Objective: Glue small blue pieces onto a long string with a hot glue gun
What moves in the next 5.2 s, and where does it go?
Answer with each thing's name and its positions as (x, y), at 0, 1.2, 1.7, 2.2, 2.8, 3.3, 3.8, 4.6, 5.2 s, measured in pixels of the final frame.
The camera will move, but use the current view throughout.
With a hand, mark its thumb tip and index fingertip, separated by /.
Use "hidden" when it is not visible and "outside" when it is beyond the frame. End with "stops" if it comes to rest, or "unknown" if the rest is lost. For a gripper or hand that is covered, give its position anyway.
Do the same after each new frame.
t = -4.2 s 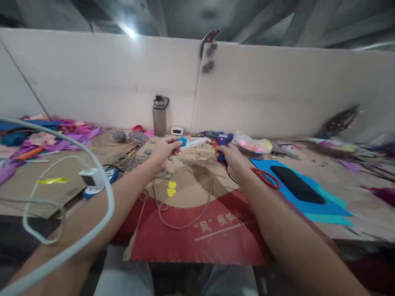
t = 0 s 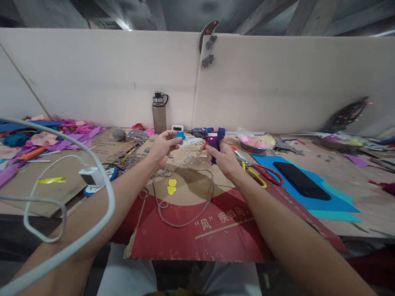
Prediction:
small blue cutout piece: (180, 136) (185, 145) (192, 150) (195, 152) (195, 153) (195, 154) stops
left hand: (183, 139)/(178, 135) (188, 148)/(184, 147) (196, 153)/(194, 150) (198, 155)/(195, 152) (199, 157)/(197, 153) (197, 155)/(197, 156) stops

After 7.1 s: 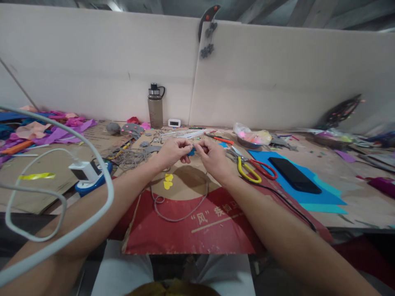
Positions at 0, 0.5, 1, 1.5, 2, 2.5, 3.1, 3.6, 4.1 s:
blue hot glue gun: hidden hidden hidden hidden hidden hidden (208, 151) (209, 146) (211, 129)
small blue cutout piece: (192, 151) (191, 151) (192, 151) (191, 150) (191, 152) (191, 152) (186, 144) (180, 139) (175, 135)
left hand: (194, 148)/(192, 152) (193, 147)/(192, 151) (195, 148)/(194, 151) (193, 152)/(193, 151) (195, 149)/(193, 151) (194, 150)/(192, 152) (190, 147)/(188, 147) (183, 141)/(181, 142) (179, 137)/(176, 138)
right hand: (197, 145)/(197, 151) (196, 146)/(197, 149) (196, 147)/(197, 150) (195, 147)/(197, 150) (195, 147)/(197, 151) (196, 148)/(197, 152) (208, 146)/(214, 149) (212, 151)/(213, 151) (204, 142)/(205, 137)

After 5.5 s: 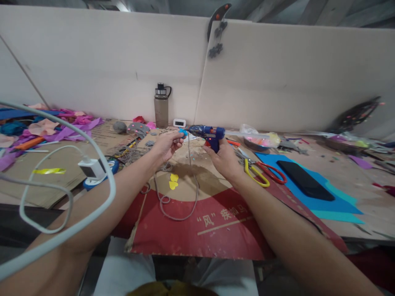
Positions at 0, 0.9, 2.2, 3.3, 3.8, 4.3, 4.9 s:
blue hot glue gun: (210, 135) (210, 135) hidden (217, 152) stops
small blue cutout piece: (183, 132) (184, 133) (184, 134) (199, 146) (201, 148) (198, 145) (202, 149)
left hand: (183, 135)/(183, 134) (185, 135)/(184, 135) (185, 137)/(184, 134) (200, 150)/(199, 150) (203, 154)/(205, 153) (199, 147)/(197, 146) (204, 148)/(201, 147)

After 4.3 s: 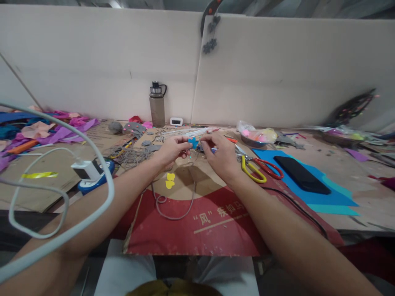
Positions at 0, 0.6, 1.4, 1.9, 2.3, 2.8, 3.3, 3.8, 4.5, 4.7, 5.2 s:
small blue cutout piece: (193, 143) (198, 148) (195, 147) (196, 147) (198, 145) (197, 148) (194, 143) (189, 139) (181, 134) (172, 131) (181, 132)
left hand: (194, 145)/(192, 145) (199, 147)/(196, 146) (197, 146)/(194, 146) (198, 143)/(194, 144) (199, 141)/(199, 143) (199, 144)/(197, 147) (195, 141)/(194, 140) (191, 136)/(189, 139) (181, 130)/(180, 134) (174, 128)/(173, 130) (181, 128)/(179, 132)
right hand: (204, 143)/(200, 142) (201, 145)/(198, 147) (200, 144)/(200, 150) (198, 143)/(201, 149) (203, 141)/(203, 145) (201, 143)/(200, 146) (201, 145)/(201, 147) (196, 144)/(198, 150) (193, 146)/(192, 153) (187, 154)/(185, 161) (204, 140)/(204, 155)

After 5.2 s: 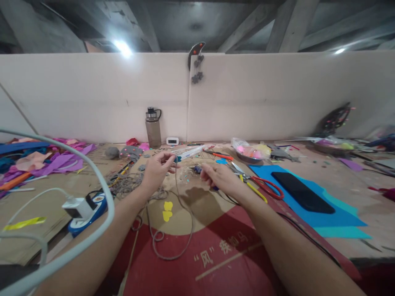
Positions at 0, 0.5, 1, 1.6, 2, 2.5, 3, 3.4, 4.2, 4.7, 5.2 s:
blue hot glue gun: (205, 172) (207, 175) (206, 154) (198, 162) (196, 164) (196, 164) (197, 164) (196, 163) (195, 164) (194, 164) hidden
right hand: (201, 166)/(202, 181) (206, 178)/(214, 179) (206, 161)/(206, 156) (200, 168)/(198, 159) (199, 169)/(197, 158) (200, 169)/(197, 158) (199, 169)/(197, 158) (199, 169)/(197, 158) (199, 170)/(196, 161) (199, 171)/(196, 162) unknown

